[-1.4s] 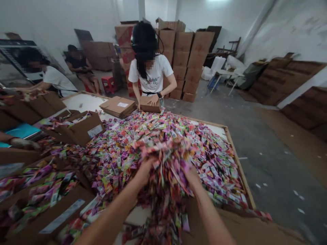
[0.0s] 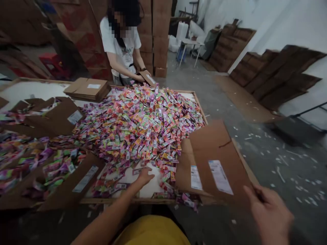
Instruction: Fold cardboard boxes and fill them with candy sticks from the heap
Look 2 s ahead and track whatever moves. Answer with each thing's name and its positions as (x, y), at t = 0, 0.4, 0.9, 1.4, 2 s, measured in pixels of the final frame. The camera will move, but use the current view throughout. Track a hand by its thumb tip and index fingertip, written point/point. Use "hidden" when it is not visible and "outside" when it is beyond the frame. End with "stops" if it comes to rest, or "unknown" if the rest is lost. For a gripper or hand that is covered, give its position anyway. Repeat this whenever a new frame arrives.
brown cardboard box with label: (218, 163) (119, 209) (117, 209) (132, 194) (129, 196)
left hand: (155, 173)/(152, 170) (111, 163)/(108, 160) (112, 183)/(112, 160) (132, 184)/(129, 161) (120, 188)/(130, 176)
right hand: (252, 189)/(253, 187) (159, 189)/(157, 184) (158, 175)/(162, 188) (155, 180)/(162, 167) (152, 187)/(156, 174)

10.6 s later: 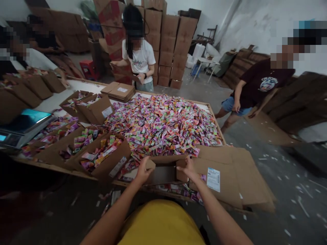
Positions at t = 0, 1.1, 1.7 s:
left hand: (152, 169)/(150, 157) (158, 172)/(156, 166) (158, 169)/(160, 165)
right hand: (178, 165)/(183, 153) (168, 167)/(170, 171) (170, 169)/(167, 163)

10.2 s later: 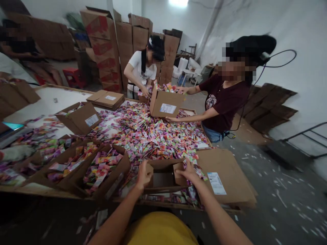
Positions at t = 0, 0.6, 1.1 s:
left hand: (150, 172)/(149, 161) (150, 172)/(151, 167) (148, 172)/(149, 167)
right hand: (177, 170)/(183, 157) (167, 176)/(167, 172) (166, 181)/(167, 186)

